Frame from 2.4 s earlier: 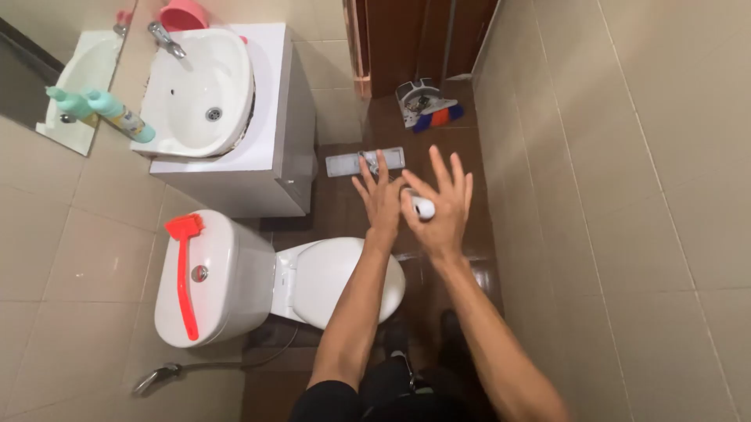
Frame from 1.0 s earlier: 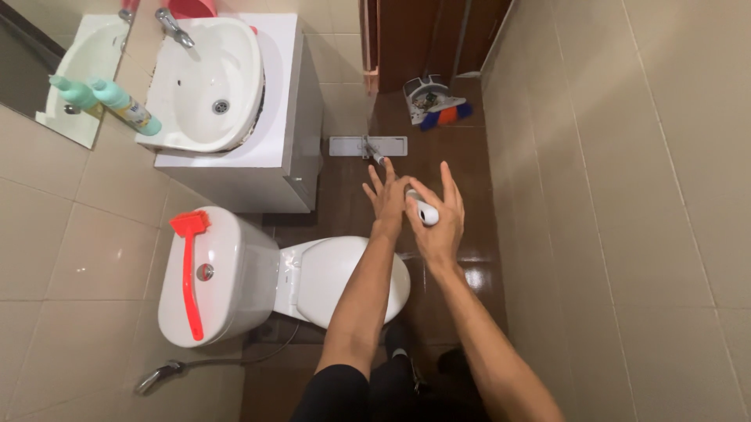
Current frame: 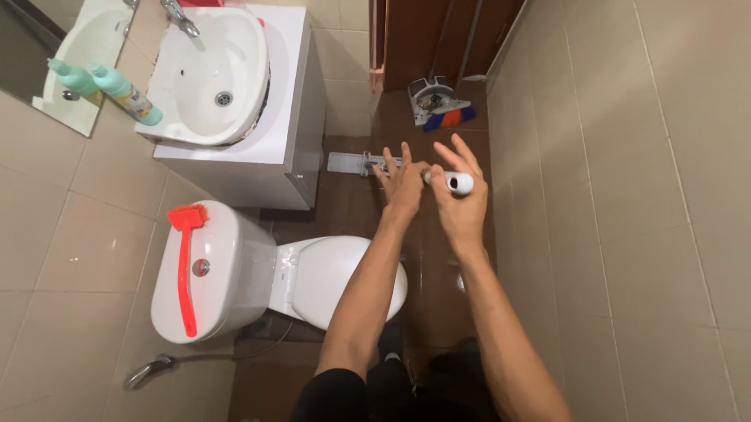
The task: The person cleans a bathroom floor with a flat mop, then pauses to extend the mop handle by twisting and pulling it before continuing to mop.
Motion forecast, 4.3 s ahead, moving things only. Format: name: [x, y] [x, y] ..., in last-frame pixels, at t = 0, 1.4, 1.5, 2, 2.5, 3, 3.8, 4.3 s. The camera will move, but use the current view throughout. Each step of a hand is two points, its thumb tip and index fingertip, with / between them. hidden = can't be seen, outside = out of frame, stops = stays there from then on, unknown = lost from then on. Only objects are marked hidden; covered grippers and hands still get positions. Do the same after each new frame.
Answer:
flat mop with white handle grip: [371, 164] [378, 206] [378, 219] [390, 233] [397, 203] [375, 170] [377, 153] [430, 197]
left hand: [425, 171]/[432, 173] [440, 180]/[443, 179] [438, 177]/[442, 171] [473, 185]/[465, 173] [457, 184]/[467, 167] [415, 181]/[421, 163] [413, 193]/[416, 177] [481, 210]/[502, 187]
right hand: [434, 170]/[438, 147] [454, 160]/[453, 143] [461, 149]/[459, 130] [498, 154]/[488, 134] [476, 180]/[472, 150] [421, 180]/[430, 144] [420, 216]/[426, 191] [519, 201]/[534, 175]

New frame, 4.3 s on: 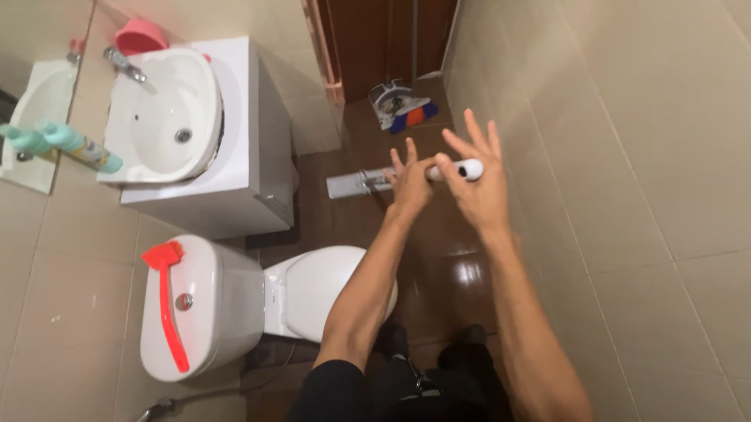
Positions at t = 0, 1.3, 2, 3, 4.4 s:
flat mop with white handle grip: [371, 181] [471, 175] [453, 159] [442, 196] [453, 256]
left hand: [429, 184]/[442, 159] [511, 186]/[519, 166] [478, 199]/[467, 184] [493, 174]/[489, 166] [482, 294]/[477, 277]
right hand: [438, 161]/[447, 134] [578, 158]/[580, 132] [511, 218]/[511, 197] [535, 151]/[523, 134] [516, 373]/[512, 345]

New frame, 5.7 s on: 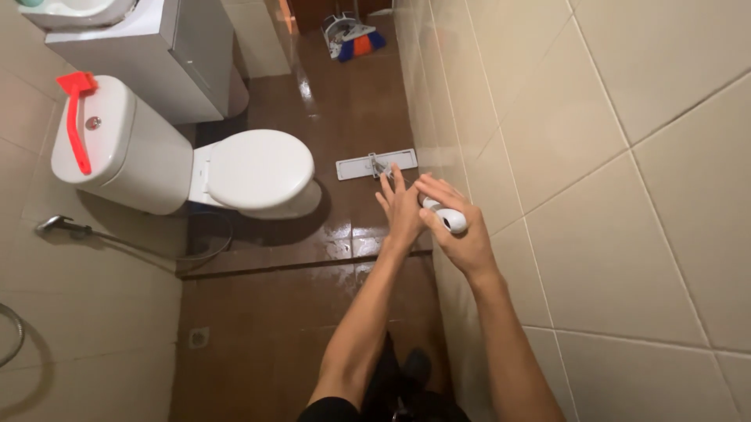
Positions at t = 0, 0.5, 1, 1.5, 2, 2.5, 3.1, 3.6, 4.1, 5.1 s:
flat mop with white handle grip: [379, 168] [361, 131] [365, 85] [378, 52] [387, 35] [387, 32] [371, 66] [356, 94] [356, 144] [344, 133]
left hand: [434, 199]/[428, 176] [414, 169]/[411, 156] [408, 129]/[412, 125] [416, 102]/[417, 97] [419, 86]/[419, 80] [425, 89]/[419, 88] [421, 113]/[412, 110] [409, 138]/[412, 110] [431, 178]/[434, 159] [404, 162]/[406, 143]
right hand: [424, 213]/[420, 186] [398, 175]/[394, 154] [388, 125]/[395, 100] [407, 94]/[408, 77] [414, 74]/[416, 58] [411, 80]/[419, 62] [401, 110]/[409, 90] [400, 133]/[403, 116] [421, 181]/[426, 161] [402, 169]/[402, 152]

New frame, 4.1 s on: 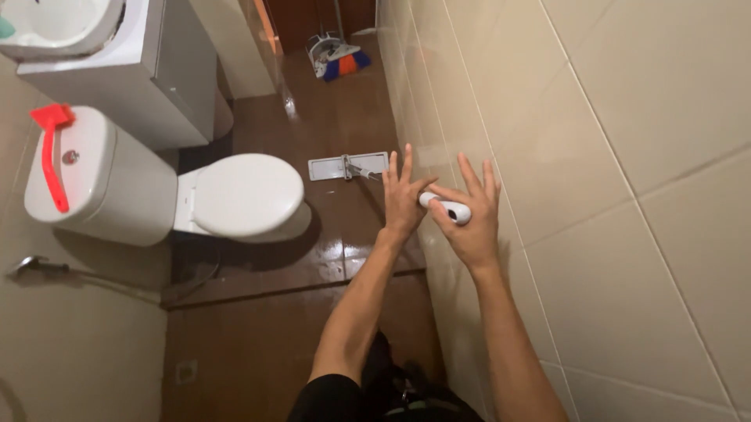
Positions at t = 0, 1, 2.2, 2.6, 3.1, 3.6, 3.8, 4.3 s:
flat mop with white handle grip: [358, 170] [344, 159] [303, 61] [302, 46] [301, 50] [310, 83] [313, 93] [326, 130]
left hand: [434, 198]/[436, 179] [405, 183]/[406, 163] [349, 114]/[349, 100] [350, 93]/[346, 84] [351, 105]/[345, 98] [364, 133]/[359, 121] [374, 137]/[366, 121] [395, 157]/[393, 138]
right hand: [430, 207]/[433, 186] [408, 194]/[406, 176] [341, 111]/[339, 96] [337, 89]/[337, 75] [336, 104]/[336, 91] [354, 133]/[354, 119] [361, 138]/[360, 126] [381, 161]/[381, 134]

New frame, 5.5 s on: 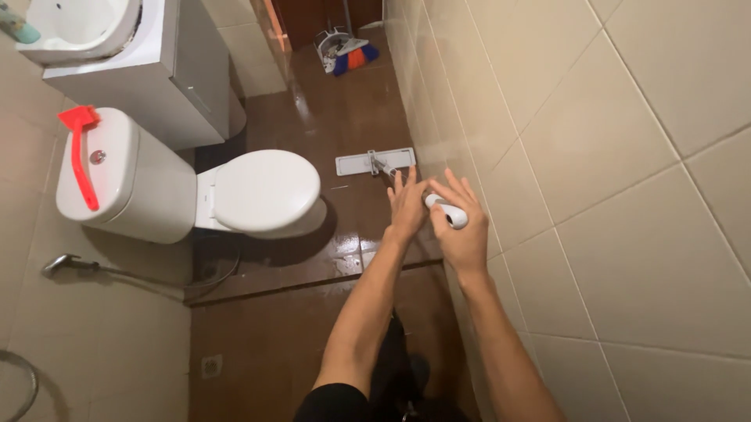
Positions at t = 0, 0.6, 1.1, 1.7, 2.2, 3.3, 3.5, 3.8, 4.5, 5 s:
flat mop with white handle grip: [381, 165] [379, 109] [381, 85] [390, 57] [396, 36] [384, 77] [379, 91] [371, 122] [375, 184] [379, 177]
left hand: [436, 202]/[435, 179] [417, 155]/[423, 134] [416, 132]/[423, 113] [423, 111]/[425, 92] [425, 90]/[428, 75] [431, 120]/[420, 118] [433, 129]/[420, 130] [433, 146]/[418, 150] [448, 187]/[435, 190] [452, 186]/[441, 180]
right hand: [437, 207]/[434, 183] [422, 158]/[419, 136] [422, 129]/[420, 110] [425, 101]/[422, 86] [429, 79]/[428, 67] [421, 129]/[420, 111] [421, 142]/[422, 122] [422, 157]/[421, 143] [448, 211]/[450, 196] [464, 179]/[457, 172]

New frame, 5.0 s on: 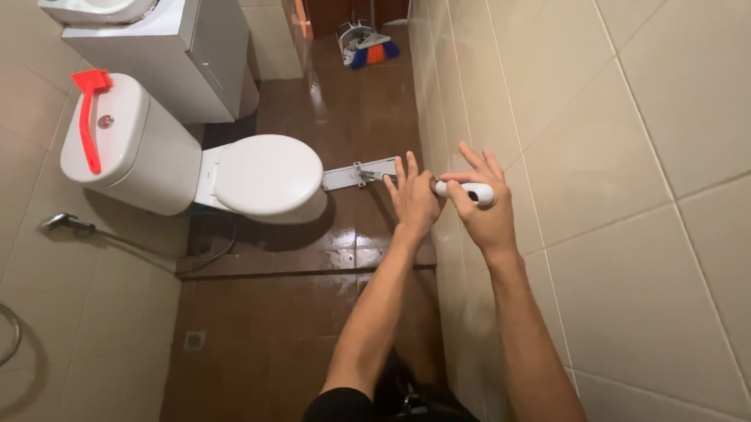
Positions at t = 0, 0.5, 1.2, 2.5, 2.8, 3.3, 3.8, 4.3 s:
flat mop with white handle grip: [368, 175] [356, 121] [347, 79] [335, 26] [334, 31] [331, 70] [323, 79] [308, 52]
left hand: [444, 192]/[434, 184] [421, 148]/[415, 134] [395, 111]/[390, 113] [380, 77]/[373, 76] [379, 90]/[371, 90] [383, 116]/[381, 109] [378, 105]/[378, 99] [369, 92]/[365, 83]
right hand: [451, 185]/[445, 177] [418, 124]/[414, 110] [385, 112]/[382, 92] [368, 71]/[368, 55] [363, 90]/[364, 74] [377, 96]/[376, 83] [369, 69]/[370, 51] [356, 55]/[359, 42]

